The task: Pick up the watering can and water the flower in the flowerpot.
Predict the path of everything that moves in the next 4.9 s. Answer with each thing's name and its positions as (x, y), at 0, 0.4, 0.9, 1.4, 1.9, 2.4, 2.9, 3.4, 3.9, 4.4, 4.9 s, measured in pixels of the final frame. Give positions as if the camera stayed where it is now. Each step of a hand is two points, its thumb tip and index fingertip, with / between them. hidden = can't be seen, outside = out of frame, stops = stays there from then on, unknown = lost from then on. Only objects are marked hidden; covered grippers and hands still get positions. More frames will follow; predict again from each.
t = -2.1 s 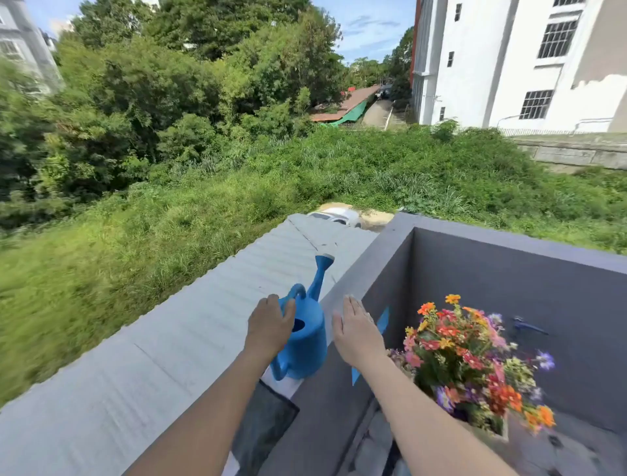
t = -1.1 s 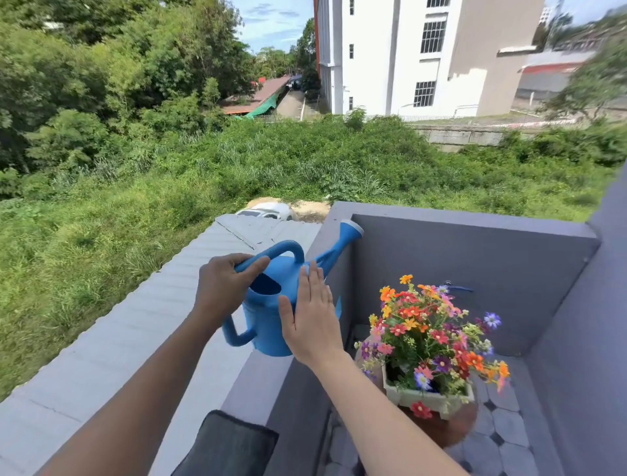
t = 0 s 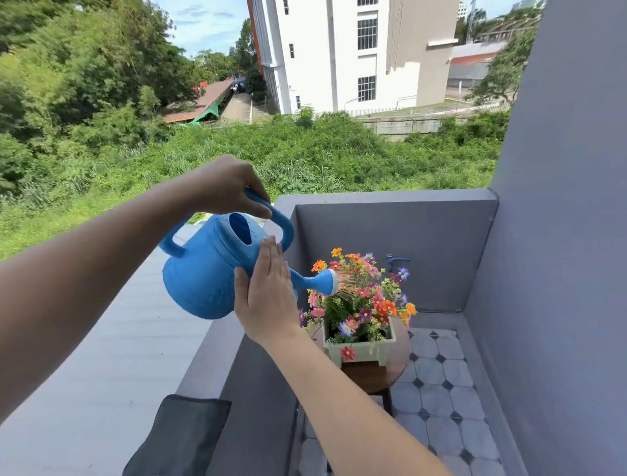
blue watering can: (218, 263) (196, 258) (210, 255) (195, 243) (225, 222) (227, 237) (218, 218) (210, 240) (194, 240) (214, 260) (223, 235)
left hand: (273, 213)/(271, 203) (259, 211)/(256, 203) (278, 206)/(276, 199) (267, 199)/(263, 191) (287, 177)/(280, 171) (295, 191)/(288, 185) (279, 173)/(270, 167) (278, 190)/(269, 186) (264, 190)/(256, 184) (287, 213)/(280, 209) (294, 190)/(285, 184)
right hand: (239, 267)/(264, 236) (220, 264)/(247, 233) (234, 261)/(260, 231) (224, 251)/(248, 223) (250, 229)/(270, 204) (256, 242)/(272, 216) (247, 223)/(261, 199) (242, 239)/(258, 215) (227, 238)/(247, 219) (244, 261)/(263, 240) (255, 236)/(272, 217)

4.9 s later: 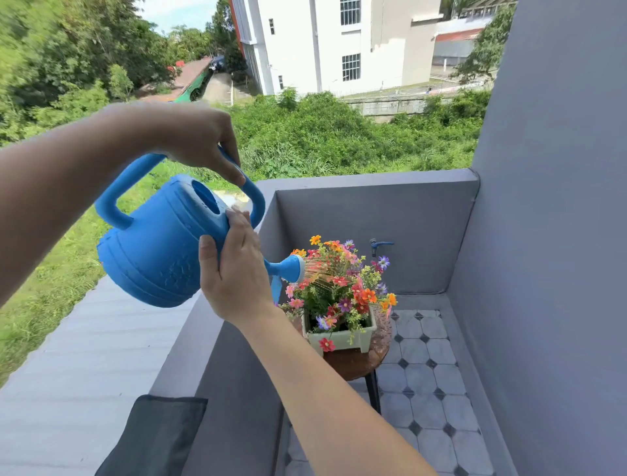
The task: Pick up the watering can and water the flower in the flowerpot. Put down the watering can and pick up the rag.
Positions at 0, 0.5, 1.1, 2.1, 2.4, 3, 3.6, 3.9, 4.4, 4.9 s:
blue watering can: (165, 240) (196, 272) (196, 261) (175, 288) (193, 288) (203, 333) (176, 324) (181, 323) (188, 326) (189, 328)
dark gray and yellow rag: (156, 438) (156, 438) (156, 438) (156, 438) (156, 438) (156, 438) (156, 438) (156, 438) (156, 438) (149, 457)
left hand: (251, 184)/(242, 177) (276, 219)/(267, 212) (276, 207)/(265, 202) (256, 227)/(247, 224) (255, 224)/(247, 223) (197, 276)/(196, 279) (136, 294)/(140, 300) (144, 304)/(148, 308) (146, 306)/(158, 313) (158, 411)/(154, 434)
right hand: (206, 238)/(230, 215) (235, 272)/(256, 243) (242, 255)/(260, 227) (221, 281)/(242, 250) (228, 280)/(249, 247) (208, 315)/(226, 282) (179, 298)/(201, 278) (184, 304)/(200, 287) (196, 308)/(212, 293) (179, 428)/(208, 393)

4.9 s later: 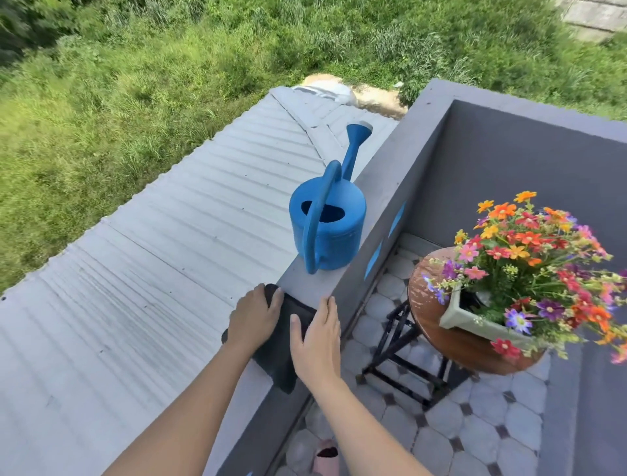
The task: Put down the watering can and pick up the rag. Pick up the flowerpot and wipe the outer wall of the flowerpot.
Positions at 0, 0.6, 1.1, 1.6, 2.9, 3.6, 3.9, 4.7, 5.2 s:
dark gray and yellow rag: (279, 337) (277, 338) (366, 342) (403, 330) (464, 274) (512, 284) (501, 316) (502, 297) (463, 284)
white flowerpot with colorful flowers: (517, 290) (517, 290) (517, 290) (517, 290) (506, 260) (509, 260) (511, 265) (505, 262) (502, 260)
left hand: (278, 288)/(268, 304) (274, 299)/(257, 308) (368, 320)/(358, 317) (397, 304)/(395, 294) (465, 274)/(438, 254) (502, 291)/(511, 273) (495, 325)/(486, 323) (487, 313)/(497, 313) (438, 289)/(455, 262)
right hand: (297, 316)/(326, 295) (303, 311)/(308, 304) (393, 301)/(399, 289) (509, 349)/(508, 354) (542, 278)/(536, 274) (548, 277)/(538, 279) (548, 278)/(538, 281) (541, 273)/(528, 281) (543, 277)/(533, 279)

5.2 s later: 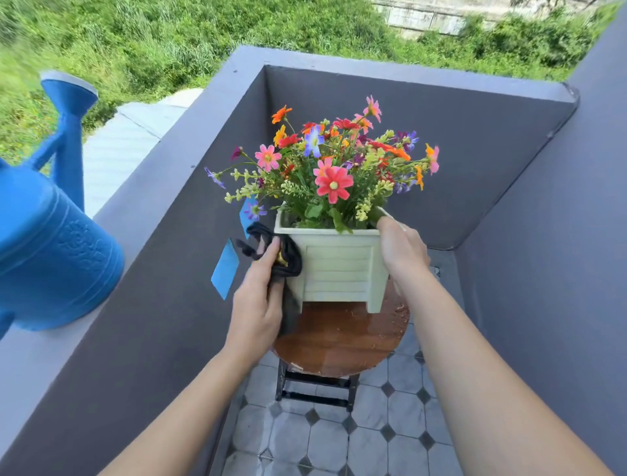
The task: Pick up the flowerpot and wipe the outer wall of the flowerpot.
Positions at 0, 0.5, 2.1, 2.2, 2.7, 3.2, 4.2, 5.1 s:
dark gray and yellow rag: (279, 263) (286, 259) (263, 246) (266, 248) (291, 242) (303, 240) (331, 252) (333, 235)
white flowerpot with colorful flowers: (330, 216) (346, 221) (338, 229) (339, 227) (352, 224) (353, 216) (344, 207) (349, 202)
left hand: (275, 279)/(279, 236) (275, 235)/(264, 214) (259, 229)/(262, 237) (262, 235)/(256, 234) (286, 234)/(273, 221) (294, 256)/(285, 222) (343, 277)/(349, 277) (334, 258)/(341, 258)
right hand: (386, 224)/(378, 229) (400, 241)/(401, 246) (392, 239)/(383, 233) (387, 239)/(386, 229) (379, 251)/(389, 242) (379, 247)/(376, 248) (387, 236)/(391, 240) (398, 224)/(409, 225)

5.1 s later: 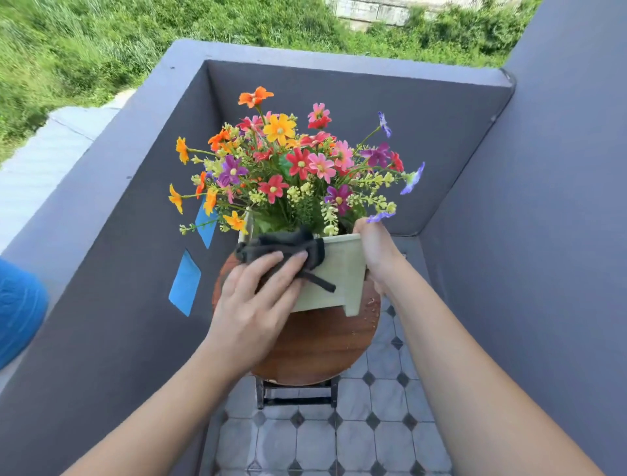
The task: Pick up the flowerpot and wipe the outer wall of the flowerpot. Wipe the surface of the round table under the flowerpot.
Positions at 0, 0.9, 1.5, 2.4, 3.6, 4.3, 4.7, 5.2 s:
dark gray and yellow rag: (284, 255) (256, 299) (254, 301) (264, 257) (299, 207) (341, 261) (407, 336) (313, 323)
white flowerpot with colorful flowers: (299, 216) (299, 228) (304, 232) (287, 221) (375, 174) (440, 167) (454, 168) (443, 174)
left hand: (286, 281)/(297, 277) (259, 327)/(236, 275) (239, 268)/(244, 239) (272, 264)/(254, 224) (305, 227)/(271, 190) (329, 252)/(322, 233) (410, 298)/(408, 288) (330, 353)/(340, 300)
right hand: (354, 233)/(364, 234) (356, 239)/(369, 235) (350, 219)/(359, 233) (308, 261)/(338, 243) (416, 224)/(440, 216) (476, 221)/(499, 215) (486, 221)/(507, 214) (476, 217)/(498, 211)

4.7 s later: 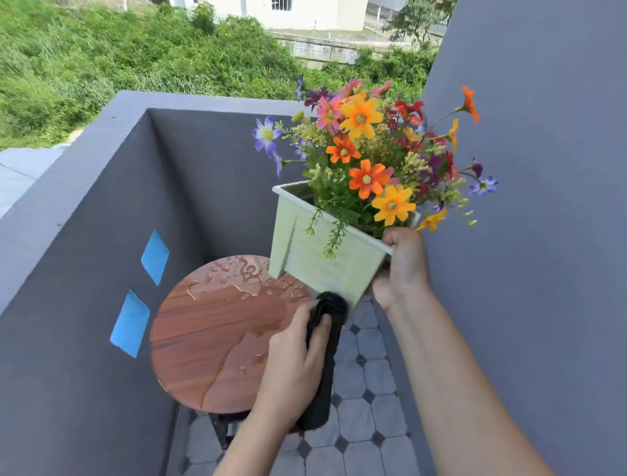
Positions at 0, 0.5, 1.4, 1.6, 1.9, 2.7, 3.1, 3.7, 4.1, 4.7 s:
dark gray and yellow rag: (323, 353) (256, 352) (298, 305) (285, 288) (246, 286) (213, 369) (247, 401) (276, 355) (275, 356) (291, 355)
white flowerpot with colorful flowers: (351, 204) (349, 208) (356, 200) (356, 200) (351, 209) (332, 203) (335, 204) (354, 195) stops
left hand: (325, 318)/(323, 310) (273, 379)/(281, 326) (319, 303)/(313, 278) (304, 280)/(292, 258) (265, 272)/(242, 257) (234, 357)/(201, 357) (241, 457)/(246, 436) (244, 330)/(294, 337) (263, 345)/(246, 339) (286, 373)/(287, 357)
right hand: (379, 246)/(397, 239) (379, 242)/(396, 236) (383, 230)/(394, 228) (383, 234)/(394, 229) (378, 242)/(388, 239) (362, 237)/(374, 232) (364, 239)/(378, 232) (384, 234)/(398, 227) stops

